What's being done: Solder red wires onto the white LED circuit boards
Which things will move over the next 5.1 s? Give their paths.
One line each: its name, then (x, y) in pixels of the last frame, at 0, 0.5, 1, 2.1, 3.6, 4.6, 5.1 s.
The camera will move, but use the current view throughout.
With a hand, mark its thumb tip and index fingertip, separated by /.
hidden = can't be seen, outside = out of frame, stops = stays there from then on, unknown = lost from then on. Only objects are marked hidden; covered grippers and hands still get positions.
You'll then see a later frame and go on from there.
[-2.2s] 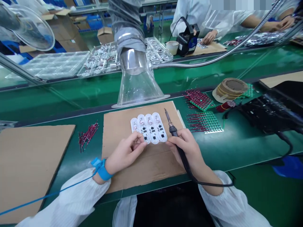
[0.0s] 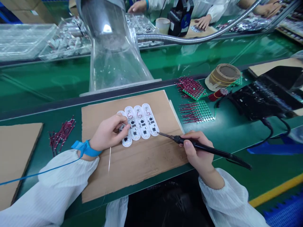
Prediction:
black soldering iron: (187, 142) (186, 142) (184, 143) (178, 144) (175, 144) (168, 142) (167, 143)
right hand: (182, 140)/(181, 139) (182, 140)/(181, 139) (179, 141)/(178, 139) (173, 142)/(172, 140) (171, 143)/(169, 140) (163, 141)/(161, 139) (162, 140)/(161, 139)

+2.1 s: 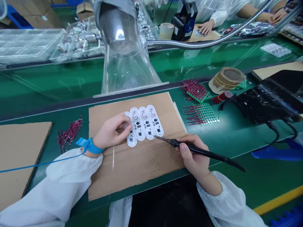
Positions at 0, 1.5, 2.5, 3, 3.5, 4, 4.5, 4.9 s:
black soldering iron: (183, 145) (180, 146) (173, 143) stops
right hand: (178, 143)/(177, 141) (176, 144)/(174, 141) (168, 142)/(166, 140) stops

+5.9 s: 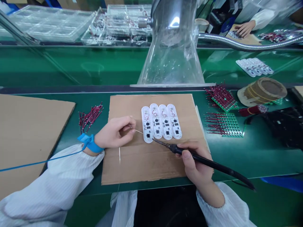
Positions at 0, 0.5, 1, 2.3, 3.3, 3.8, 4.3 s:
black soldering iron: (183, 151) (183, 151) (180, 152) (178, 152) (220, 151) (237, 98) (249, 147)
set of four white LED boards: (161, 122) (161, 122) (161, 122) (161, 122) (161, 122) (172, 74) (116, 22)
brown cardboard sheet: (155, 140) (155, 140) (155, 140) (155, 140) (155, 143) (153, 93) (158, 141)
left hand: (132, 129)/(132, 132) (133, 130)/(132, 133) (133, 131)/(133, 133) (134, 132)/(134, 134) (104, 123)/(106, 134) unknown
right hand: (181, 151)/(178, 147) (181, 149)/(178, 146) (177, 152)/(175, 148) (175, 152)/(172, 148) (210, 163)/(210, 158) (229, 82)/(225, 83) (252, 149)/(233, 143)

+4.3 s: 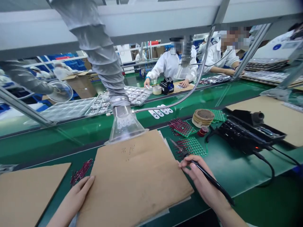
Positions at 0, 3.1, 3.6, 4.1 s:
set of four white LED boards: (161, 112) (161, 112) (139, 133) (117, 155)
brown cardboard sheet: (135, 178) (141, 174) stops
right hand: (191, 162)/(185, 161) (147, 156)/(149, 160) stops

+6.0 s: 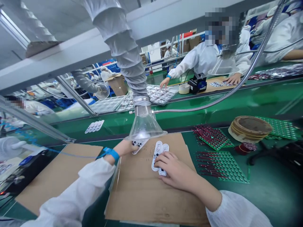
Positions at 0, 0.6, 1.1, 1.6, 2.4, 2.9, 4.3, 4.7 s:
set of four white LED boards: (158, 154) (154, 155) (156, 158) (157, 162) stops
left hand: (139, 145)/(138, 139) (144, 157)/(141, 159) (146, 159)/(143, 161) (146, 163)/(145, 166) (145, 163)/(146, 171) (141, 144)/(142, 145) (142, 150)/(140, 150) (142, 148)/(140, 149)
right hand: (161, 174)/(155, 170) (159, 175)/(155, 162) (158, 175)/(152, 164) (158, 184)/(157, 163) (174, 169)/(178, 180) (171, 176)/(166, 170) unknown

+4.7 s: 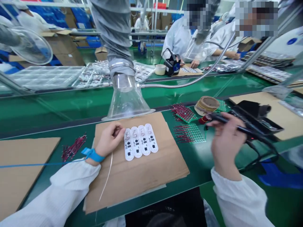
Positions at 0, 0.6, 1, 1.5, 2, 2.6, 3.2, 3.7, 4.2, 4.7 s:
black soldering iron: (223, 120) (176, 135) (174, 136) (173, 136) (173, 136) (171, 137) (167, 139) (166, 140) stops
right hand: (206, 117)/(207, 115) (174, 131)/(176, 135) (171, 132)/(172, 135) (169, 133)/(170, 135) (170, 132)/(172, 136) (167, 134)/(169, 137) (164, 135)/(166, 138) (161, 137)/(163, 139) (162, 136)/(163, 139) (159, 138)/(161, 140)

